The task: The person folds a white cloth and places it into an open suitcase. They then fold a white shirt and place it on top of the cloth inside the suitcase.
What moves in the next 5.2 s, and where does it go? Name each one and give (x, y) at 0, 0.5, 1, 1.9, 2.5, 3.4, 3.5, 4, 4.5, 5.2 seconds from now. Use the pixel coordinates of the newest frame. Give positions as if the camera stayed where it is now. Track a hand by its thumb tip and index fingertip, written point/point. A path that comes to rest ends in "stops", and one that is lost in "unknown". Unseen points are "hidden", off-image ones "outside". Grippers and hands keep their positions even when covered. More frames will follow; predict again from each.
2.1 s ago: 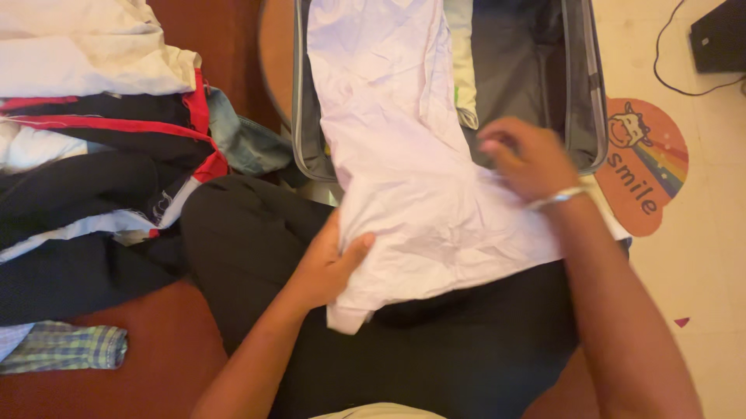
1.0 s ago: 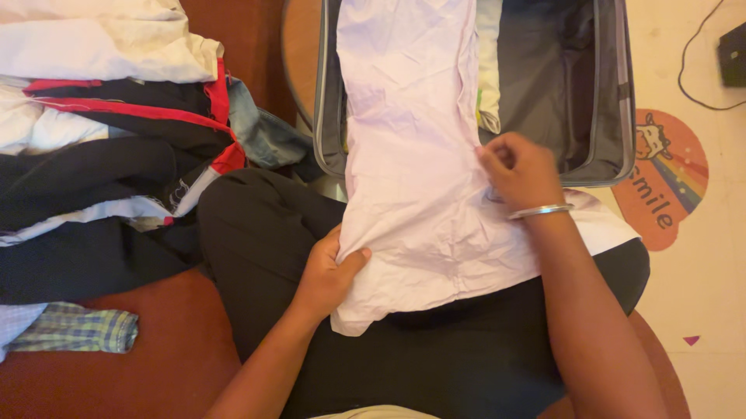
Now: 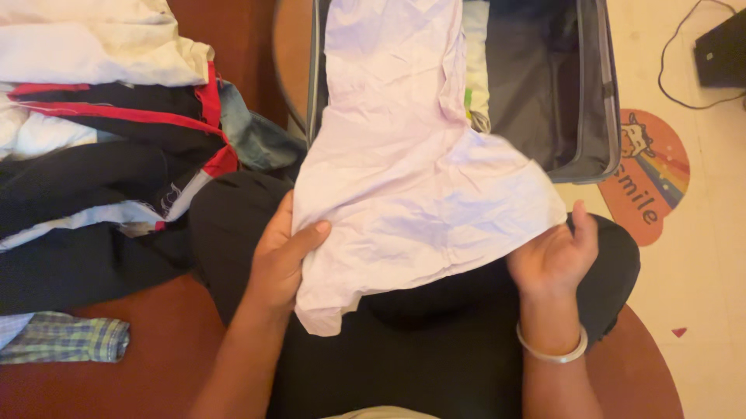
white long-sleeved shirt: (399, 163) (391, 168) (395, 179) (387, 185) (409, 197) (405, 189) (405, 188) (405, 170) (400, 173) (408, 183)
left hand: (325, 226)/(328, 184) (300, 225)/(302, 191) (312, 244)/(317, 213) (312, 254)/(318, 216) (336, 276)/(331, 250) (342, 268)/(334, 230) (343, 271)/(337, 227) (340, 257)/(340, 227) (361, 252)/(341, 233) (322, 277)/(348, 246)
right hand: (579, 201)/(530, 172) (625, 191)/(605, 162) (734, 207)/(685, 170) (581, 253)/(583, 252) (688, 282)/(706, 289) (645, 258)/(651, 244) (649, 253)/(663, 242) (447, 240)/(466, 210) (439, 236)/(431, 228) (519, 261)/(500, 234)

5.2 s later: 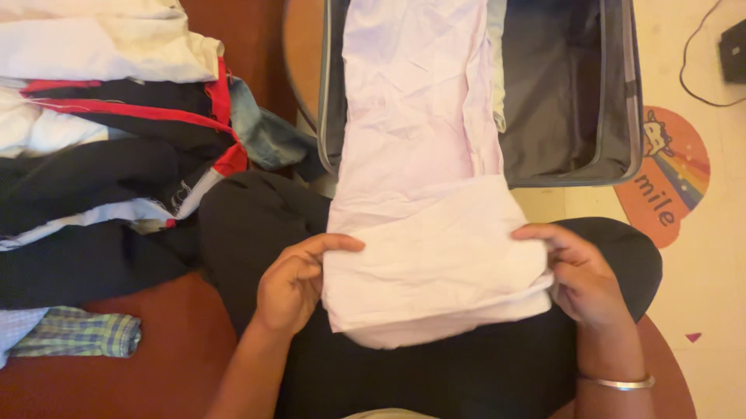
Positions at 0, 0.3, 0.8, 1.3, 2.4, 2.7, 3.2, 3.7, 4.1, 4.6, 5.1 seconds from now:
white long-sleeved shirt: (422, 175) (431, 167) (433, 109) (431, 108) (412, 96) (414, 92) (417, 98) (416, 90) (424, 80) (425, 98) (439, 117)
left hand: (330, 272)/(358, 241) (350, 257)/(359, 227) (363, 148)/(370, 146) (360, 157)/(357, 157) (497, 131)/(488, 135) (503, 141)/(480, 142) (501, 147)/(499, 146) (457, 175)/(455, 170) (447, 141)/(458, 140) (431, 174)/(457, 185) (435, 93)/(434, 84)
right hand: (537, 260)/(518, 231) (510, 257)/(535, 228) (522, 139)/(497, 138) (500, 161)/(482, 163) (461, 204)/(470, 214) (460, 206)/(474, 215) (447, 213)/(481, 222) (442, 216)/(463, 208) (444, 217)/(464, 207) (454, 232)/(474, 224) (490, 165)/(484, 161)

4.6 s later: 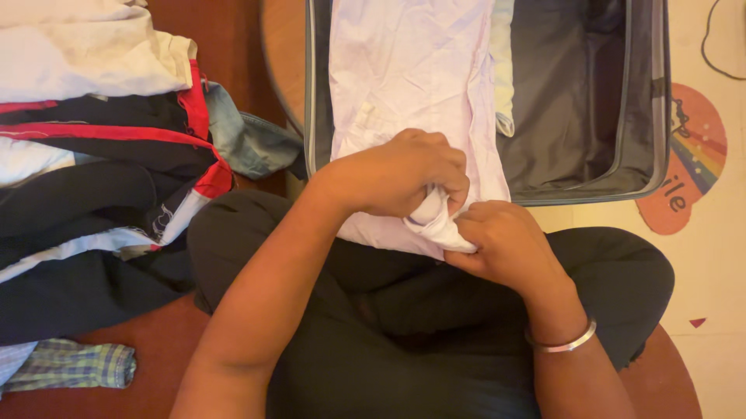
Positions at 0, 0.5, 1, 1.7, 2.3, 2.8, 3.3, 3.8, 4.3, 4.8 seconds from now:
white long-sleeved shirt: (411, 114) (427, 134) (417, 114) (427, 77) (438, 70) (446, 56) (440, 41) (440, 57) (433, 84) (442, 79)
left hand: (420, 196)/(447, 209) (420, 114)/(419, 105) (402, 152)/(393, 126) (389, 123)/(357, 73) outside outside outside (425, 96)/(409, 75) (392, 146)/(376, 119) (387, 162)/(353, 119)
right hand: (448, 249)/(468, 242) (483, 180)/(478, 173) (509, 136)/(509, 134) (474, 117)/(477, 120) (536, 93)/(526, 106) (513, 102)/(523, 119) (507, 101)/(517, 117) (508, 100)/(517, 115) (506, 163)/(502, 148) (540, 116)/(551, 104)

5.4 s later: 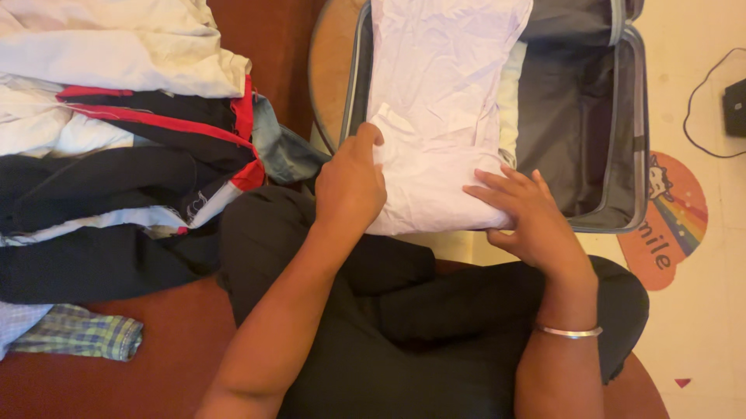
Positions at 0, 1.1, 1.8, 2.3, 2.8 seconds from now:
white long-sleeved shirt: (441, 116) (428, 122) (463, 120) (445, 114) (431, 111)
left hand: (381, 171)/(376, 146) (376, 175)/(385, 168) (398, 205)/(404, 166) (384, 158)/(361, 148) (371, 145)/(346, 124)
right hand: (493, 237)/(470, 191) (478, 233)/(492, 157) (548, 191)/(561, 153) (479, 187)/(489, 156) (466, 180)/(471, 160)

